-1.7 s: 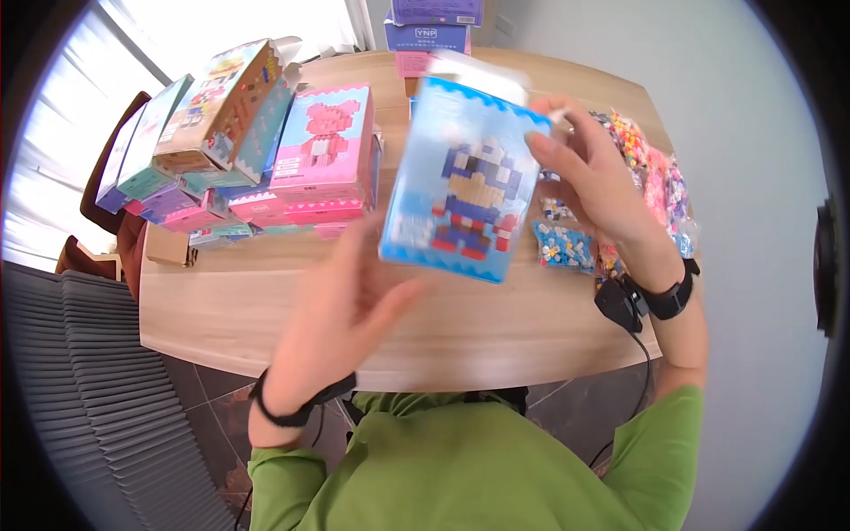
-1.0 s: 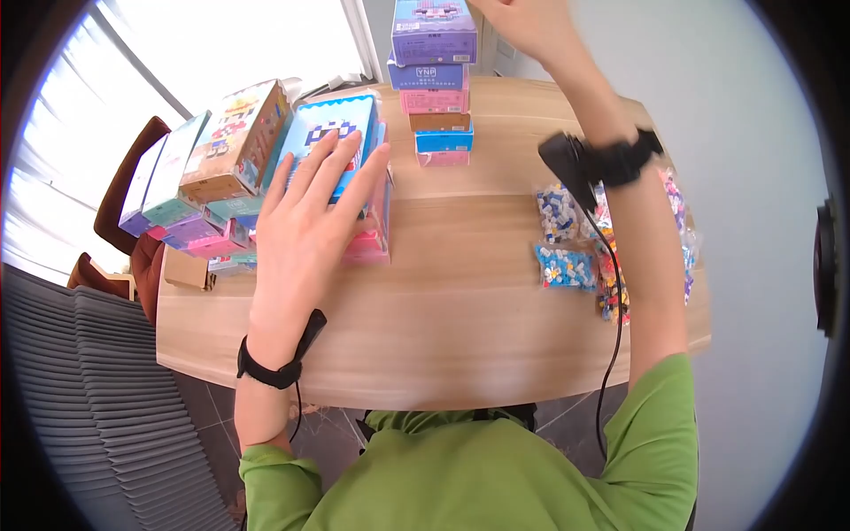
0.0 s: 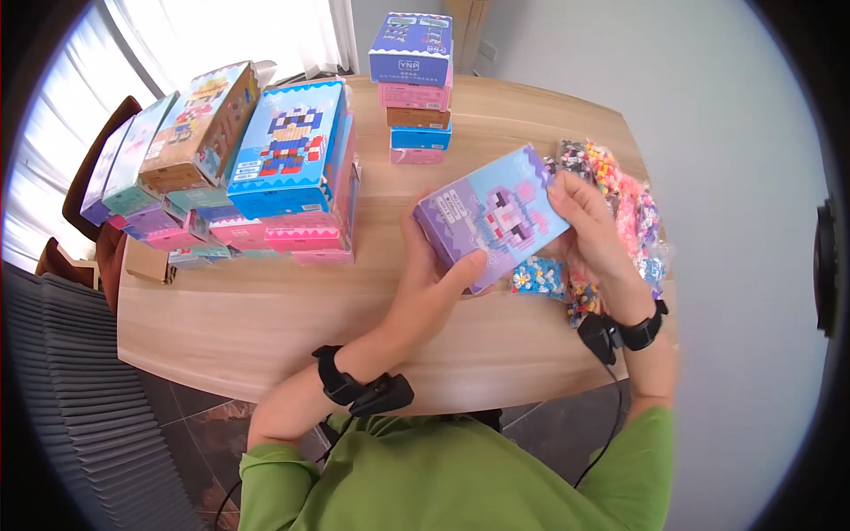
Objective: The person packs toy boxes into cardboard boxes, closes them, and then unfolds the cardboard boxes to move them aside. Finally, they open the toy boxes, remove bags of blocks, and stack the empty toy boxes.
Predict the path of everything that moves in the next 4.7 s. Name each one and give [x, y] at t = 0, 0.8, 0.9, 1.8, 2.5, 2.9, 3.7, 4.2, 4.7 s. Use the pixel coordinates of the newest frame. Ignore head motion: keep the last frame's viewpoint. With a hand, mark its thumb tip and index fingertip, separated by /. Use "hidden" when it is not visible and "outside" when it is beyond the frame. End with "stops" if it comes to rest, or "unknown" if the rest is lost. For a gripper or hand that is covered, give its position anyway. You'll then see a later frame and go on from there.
light purple rabbit toy box: [491, 219] [478, 264] [479, 271] [295, 98] [284, 116] stops
dark purple toy box: [412, 48] [412, 48] [412, 48] [412, 48] [441, 52] [465, 237] [470, 226] [494, 240] [433, 243]
left hand: [480, 252]/[435, 197] [475, 312]/[461, 207] [466, 313]/[484, 225] [318, 133]/[270, 82] [463, 232]/[446, 179] [453, 221]/[420, 177] [463, 215]/[442, 185] [465, 280]/[477, 193] [430, 296]/[436, 232]
right hand: [552, 185]/[553, 204] [518, 255]/[497, 233] [519, 258]/[499, 246] [605, 132]/[614, 107] [463, 37]/[490, 43] [530, 228]/[533, 245] [515, 229]/[505, 212] [549, 226]/[548, 221] [657, 204]/[671, 199]

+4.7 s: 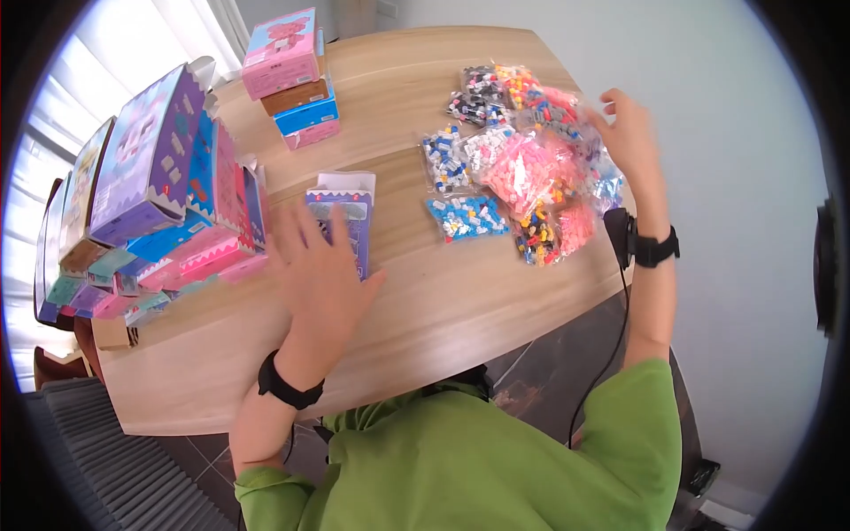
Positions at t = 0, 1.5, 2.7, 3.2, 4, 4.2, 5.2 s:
dark purple toy box: [343, 219] [312, 156] stops
pink bear toy box: [282, 53] [342, 180] [391, 206] [380, 195] [352, 192] [346, 187] [381, 196]
small bag of blue and white blocks: hidden hidden hidden hidden [645, 180] [572, 219] [571, 216]
left hand: [357, 274]/[340, 207] [342, 185]/[279, 139] [382, 248]/[320, 156] [380, 241]/[289, 133] [332, 195]/[279, 144] [332, 194]/[287, 156] [378, 222]/[319, 202]
right hand: [587, 108]/[603, 99] [430, 148]/[432, 147] [422, 242]/[401, 204] [443, 217]/[407, 174] [639, 211]/[651, 174] [580, 235]/[586, 201] [415, 224]/[417, 158]

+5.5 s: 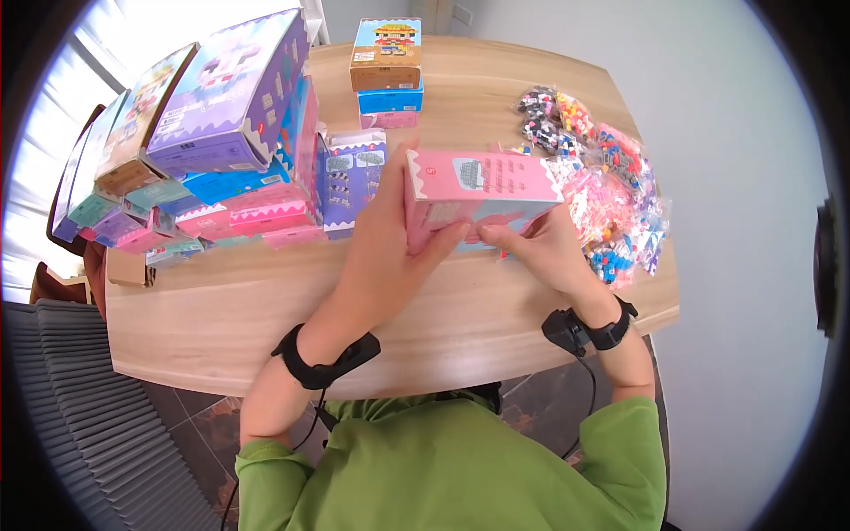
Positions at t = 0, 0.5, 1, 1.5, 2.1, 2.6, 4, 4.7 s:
pink bear toy box: [481, 196] [433, 183] [377, 186] [365, 170] [354, 158] [356, 157] [355, 150] [355, 168]
brown straw-hat character toy box: [386, 53] [386, 53] [386, 53] [386, 53] [377, 68] [378, 57] [439, 54] [454, 62]
left hand: [470, 235]/[416, 149] [395, 220]/[427, 161] [396, 246]/[340, 163] [386, 225]/[407, 181] [378, 194]/[386, 164] [383, 200]/[397, 161] [396, 215]/[416, 155] [460, 230]/[470, 198]
right hand: [481, 233]/[493, 172] [453, 187]/[433, 149] [427, 136]/[426, 115] [418, 67]/[427, 44] [329, 44]/[348, 17] [394, 19]/[392, 33] [459, 21]/[467, 26] [467, 38]/[487, 58]

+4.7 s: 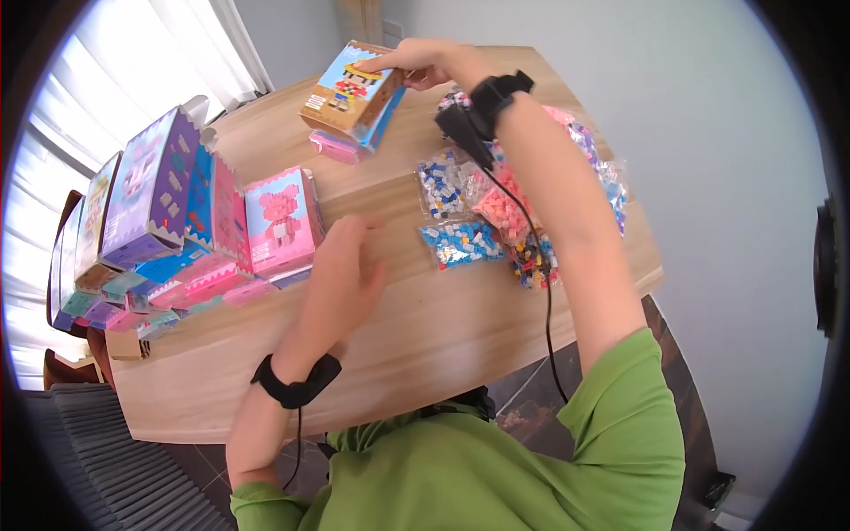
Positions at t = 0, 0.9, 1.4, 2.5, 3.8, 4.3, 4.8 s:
brown straw-hat character toy box: [352, 93] [391, 131] [377, 165] [388, 290] [266, 206] stops
blue superhero toy box: [382, 122] [382, 122] [382, 122] [382, 122] [387, 153] [389, 142] [393, 229]
small bag of purple blocks: hidden hidden hidden [570, 87] [523, 131] stops
left hand: [379, 257]/[380, 224] [396, 176]/[375, 161] [376, 207]/[269, 131] [370, 344]/[308, 252] [302, 247]/[302, 218] [406, 293]/[380, 221] [394, 266]/[354, 225]
right hand: [354, 67]/[385, 77] [419, 79]/[418, 95] [455, 160]/[429, 146] [607, 119]/[606, 91] [339, 106]/[367, 96] [366, 109]/[384, 111] [456, 256]/[436, 235]

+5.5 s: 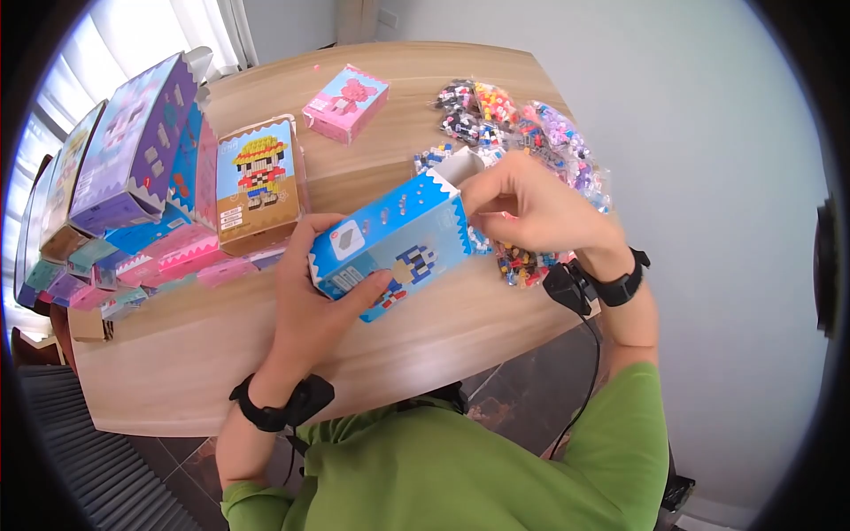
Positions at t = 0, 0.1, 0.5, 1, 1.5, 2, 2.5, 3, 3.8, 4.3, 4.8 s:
blue superhero toy box: [392, 246] [395, 247] [390, 280] [338, 312] [347, 257] [319, 197] [256, 159] stops
pink bear toy box: [345, 104] [345, 104] [345, 104] [345, 104] [345, 104] [345, 104] [345, 104] [341, 111] [418, 263] [335, 307] [327, 272]
multicolored square block plate: hidden hidden hidden [446, 96] [431, 115] [416, 117] [401, 119] stops
left hand: [391, 276]/[356, 231] [387, 275]/[354, 231] [376, 301]/[347, 246] [318, 337]/[294, 274] [310, 293]/[301, 238] [284, 283]/[312, 283] [332, 282]/[321, 213] [369, 319]/[379, 289] [395, 309]/[310, 201] [330, 347]/[285, 260] [341, 348]/[256, 250]
right hand: [484, 228]/[459, 232] [480, 213]/[451, 217] [443, 259]/[432, 253] [486, 82]/[476, 73] [439, 98]/[437, 111] [368, 108]/[356, 92] [297, 67]/[312, 60] [336, 106]/[356, 96] [478, 247]/[468, 225] [527, 70]/[534, 73] [486, 278]/[427, 220]

